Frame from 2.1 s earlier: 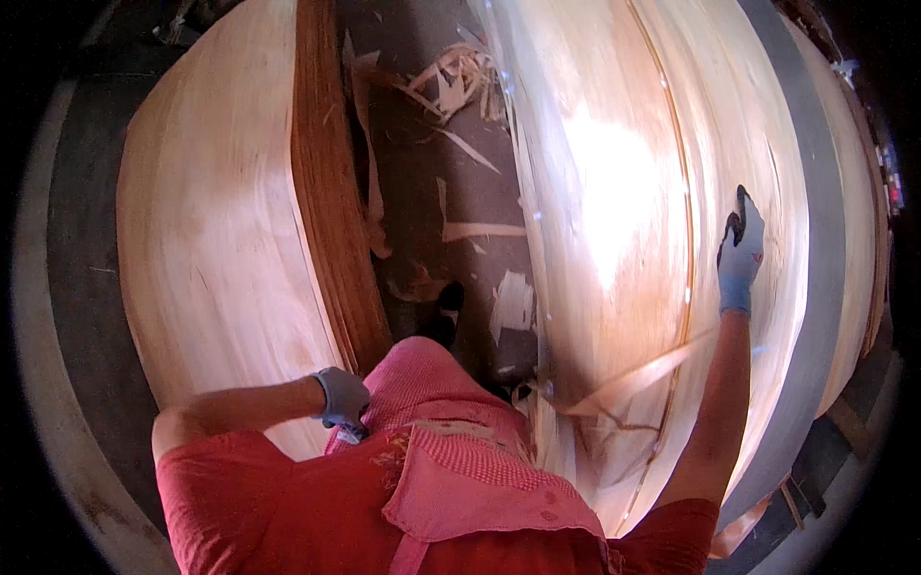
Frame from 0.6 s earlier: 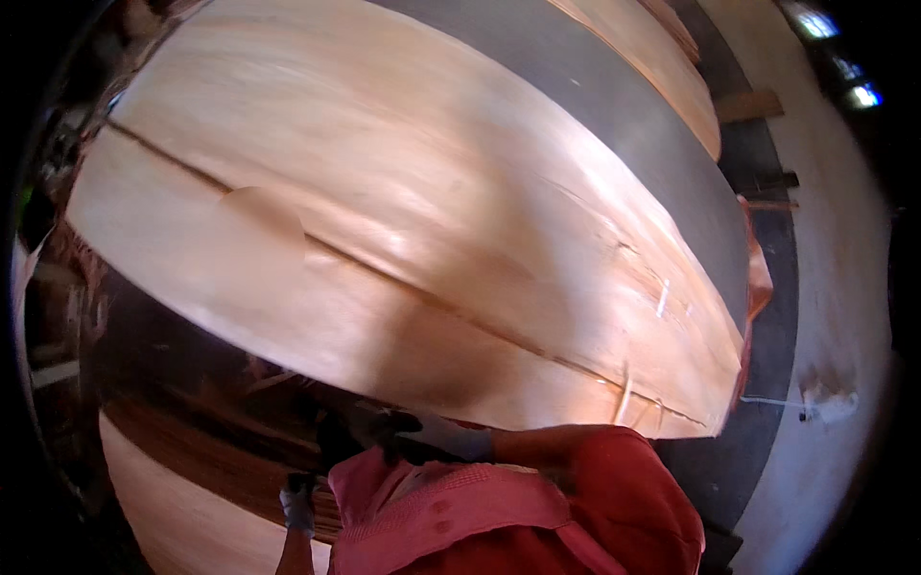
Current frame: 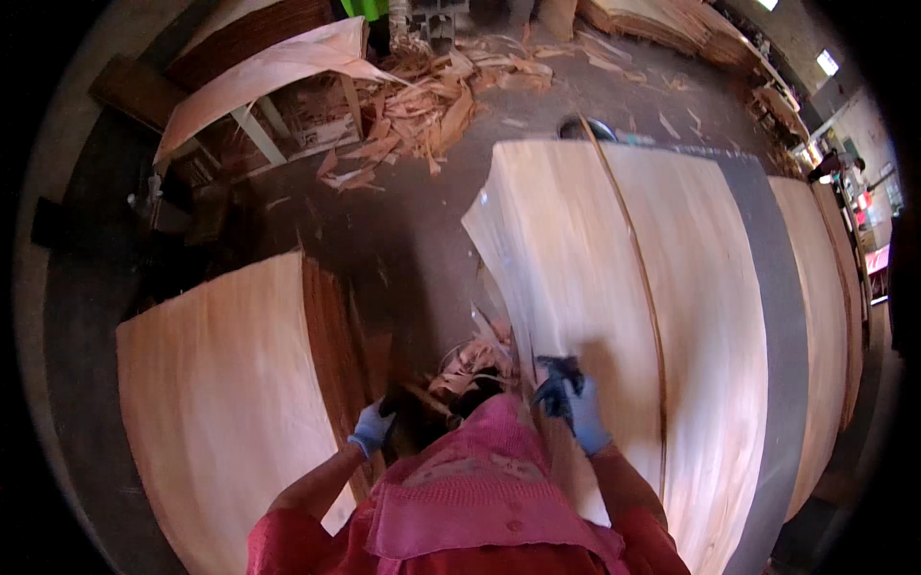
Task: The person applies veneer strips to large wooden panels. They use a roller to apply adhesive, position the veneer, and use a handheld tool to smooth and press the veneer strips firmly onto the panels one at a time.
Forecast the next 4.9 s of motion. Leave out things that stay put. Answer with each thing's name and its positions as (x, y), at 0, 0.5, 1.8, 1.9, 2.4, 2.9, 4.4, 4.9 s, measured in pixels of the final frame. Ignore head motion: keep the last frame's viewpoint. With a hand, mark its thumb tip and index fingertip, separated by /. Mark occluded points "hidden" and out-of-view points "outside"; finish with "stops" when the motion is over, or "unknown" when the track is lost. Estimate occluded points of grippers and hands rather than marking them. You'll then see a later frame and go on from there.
reddish veneer strip: (338, 63) (338, 63) (344, 56) (356, 44) (361, 41) (444, 36) (582, 484) (647, 563)
black utility knife: (555, 365) (547, 178) hidden hidden hidden hidden (520, 526) outside
left hand: (395, 413)/(395, 402) (361, 324)/(361, 324) (340, 96)/(343, 99) (356, 89)/(360, 92) (377, 91)/(386, 94) (433, 56)/(443, 64) (555, 441)/(566, 451) (623, 514)/(647, 511)
right hand: (551, 377)/(541, 364) (558, 184)/(559, 163) (529, 147)/(535, 149) (494, 133)/(498, 134) (384, 72)/(386, 74) (442, 97)/(453, 100) (518, 526)/(527, 531) outside

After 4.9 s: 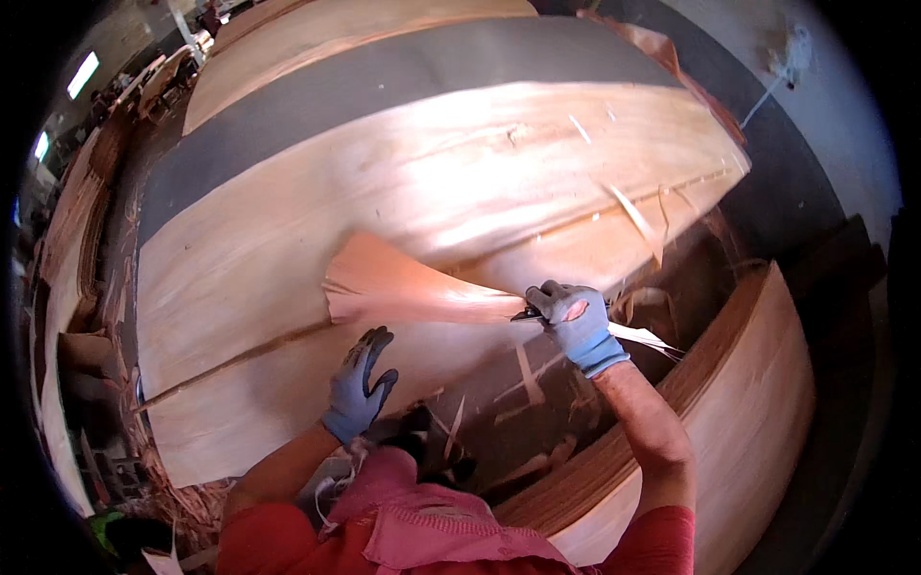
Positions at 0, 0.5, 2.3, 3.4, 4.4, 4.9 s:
reddish veneer strip: (468, 302) (508, 193) (490, 149) (519, 153) stops
black utility knife: (527, 313) (551, 172) (493, 144) hidden (576, 160) (510, 123)
left hand: (393, 371)/(386, 337) (460, 229)/(444, 183) (441, 162)/(419, 140) (443, 159)/(418, 139) (449, 148)/(407, 130) (455, 143)/(409, 131)
right hand: (542, 308)/(534, 300) (561, 169)/(554, 164) (506, 142)/(495, 138) (460, 153)/(441, 151) (598, 157)/(578, 154) (534, 119)/(511, 114)

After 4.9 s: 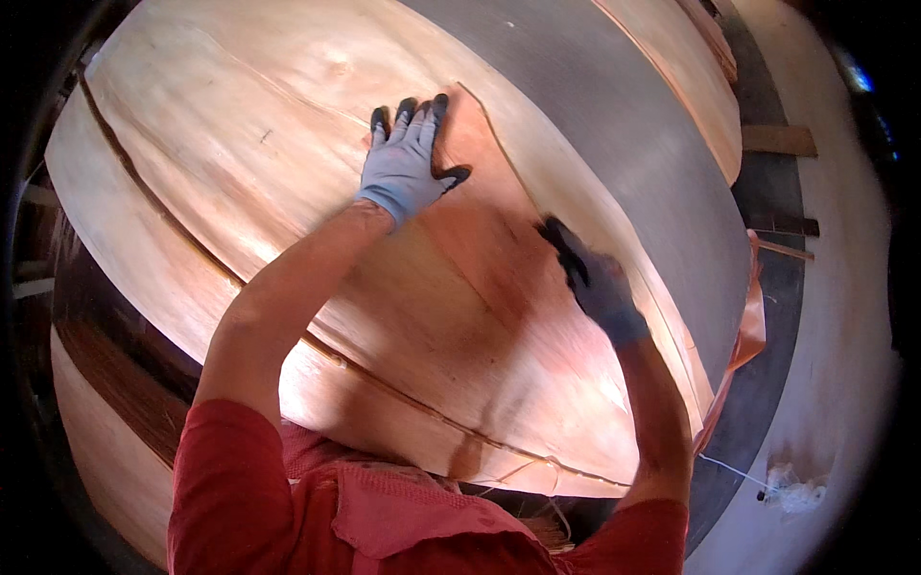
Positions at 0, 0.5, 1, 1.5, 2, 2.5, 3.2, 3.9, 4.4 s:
reddish veneer strip: (518, 259) (518, 259) (518, 259) (518, 259) (518, 259) (518, 259) (449, 304) (194, 210) (120, 304)
black utility knife: (547, 230) (453, 141) (527, 206) (571, 317) (579, 388) (619, 336) (528, 241) stops
left hand: (468, 168)/(442, 96) (469, 167)/(440, 95) (462, 170)/(459, 120) (453, 165)/(456, 117) (452, 167)/(452, 121) (459, 170)/(441, 103) (432, 183)/(444, 115) (137, 151)/(155, 139) (187, 386)/(182, 382)
right hand: (568, 263)/(558, 227) (479, 160)/(465, 146) (553, 233)/(536, 214) (577, 347)/(573, 315) (579, 408)/(587, 379) (600, 347)/(606, 342) (535, 247)/(534, 258) (531, 264)/(541, 254) (559, 264)/(553, 254)

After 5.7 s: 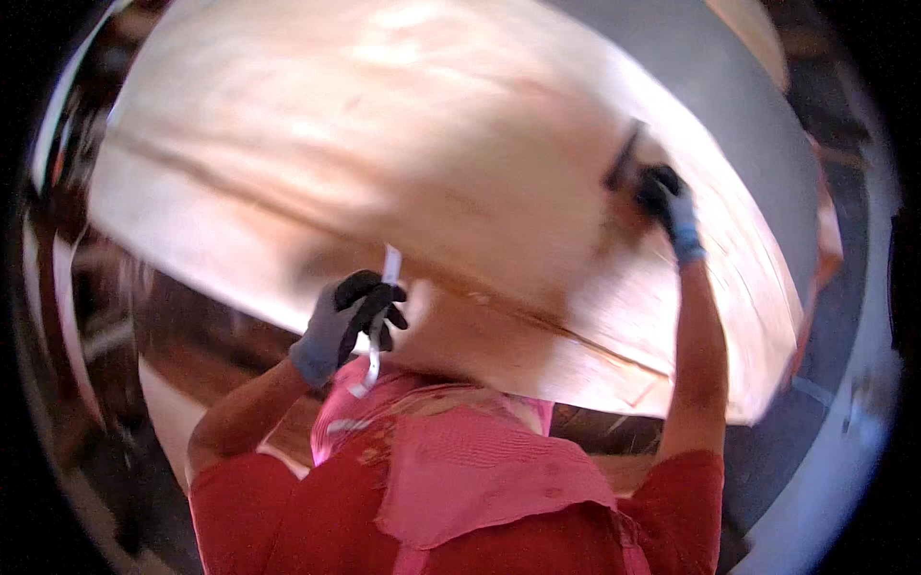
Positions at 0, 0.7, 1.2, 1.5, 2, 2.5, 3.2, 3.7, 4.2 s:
white tape strip: (383, 309) (640, 273) (647, 254) (624, 201) (621, 216) (501, 95) (453, 96) (556, 167) (498, 125)
left hand: (386, 289)/(398, 296) (661, 270)/(647, 277) (644, 257)/(630, 259) (645, 195)/(635, 202) (636, 220)/(621, 229) (501, 102)/(497, 111) (444, 98)/(437, 104) (552, 170)/(545, 188) (515, 132)/(496, 140)
right hand: (656, 185)/(650, 173) (667, 297)/(689, 272) (659, 294)/(663, 265) (671, 267)/(687, 233) (645, 228)/(647, 195) (615, 175)/(622, 132) (525, 123)/(504, 97) (581, 199)/(578, 158) (560, 197)/(551, 168)

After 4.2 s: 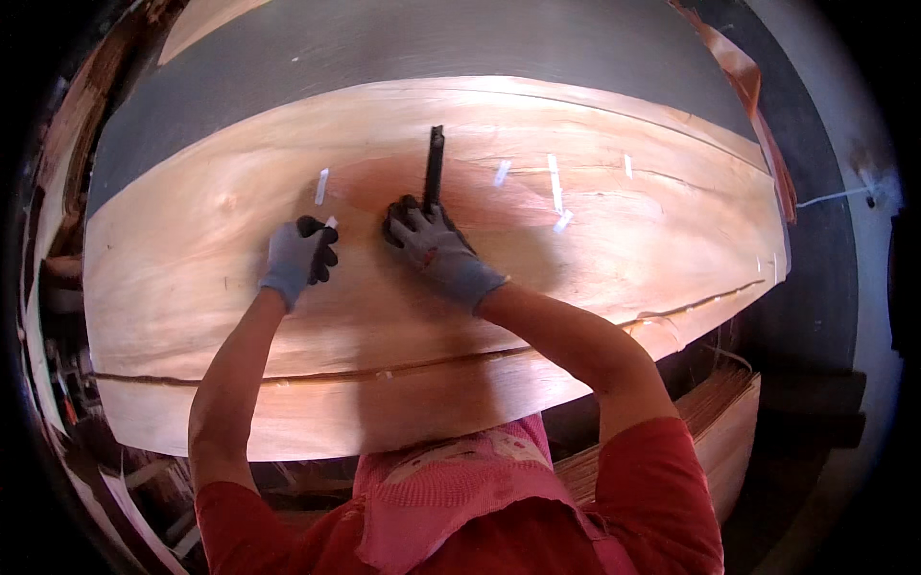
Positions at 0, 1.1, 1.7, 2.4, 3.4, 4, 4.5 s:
long thin wooden rod: (417, 365) (417, 365) (417, 365) (417, 365) (417, 365) (417, 365) (123, 369)
black utility knife: (433, 168) (433, 168) (433, 168) (370, 127) (198, 425) (112, 384) (106, 354)
white tape strip: (330, 226) (491, 232) hidden hidden hidden hidden hidden
left hand: (343, 223)/(339, 236) (470, 255)/(489, 264) (177, 393)/(159, 392) (193, 399)/(176, 404) (252, 492)/(231, 481) (216, 498)/(209, 490) (247, 527)/(249, 523)
right hand: (413, 245)/(391, 228) (513, 257)/(499, 221) (490, 191)/(493, 138) (367, 148)/(364, 142) (197, 419)/(192, 403) (114, 393)/(118, 390) (103, 352)/(117, 354)

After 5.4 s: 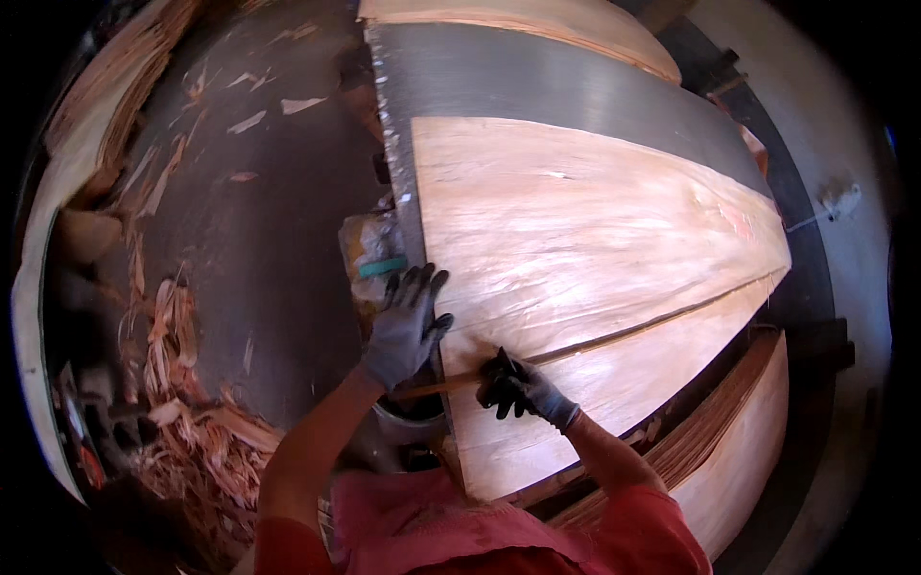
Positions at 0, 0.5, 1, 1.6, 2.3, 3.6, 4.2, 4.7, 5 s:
large pale veneer sheet: (576, 273) (576, 273) (576, 273) (576, 273) (614, 261) (650, 364) (670, 377) (652, 391) (642, 382)
long thin wooden rod: (612, 338) (650, 376) (665, 411) (644, 387) (640, 367) hidden hidden hidden hidden
black utility knife: (505, 365) (571, 445) hidden hidden hidden hidden hidden hidden hidden
left hand: (443, 322)/(440, 276) (485, 282)/(490, 240) (468, 275)/(476, 235) (534, 233)/(557, 208) (428, 166)/(426, 124) (496, 506)/(523, 510) (477, 279)/(510, 255) (473, 270)/(506, 248) (478, 269)/(511, 250)
right hand: (503, 377)/(492, 352) (564, 436)/(567, 422) (533, 498)/(539, 494) (422, 501)/(444, 498) (383, 482)/(419, 484) (417, 424)/(463, 427) (499, 458)/(524, 464) (466, 448)/(498, 452) (426, 423)/(465, 430)

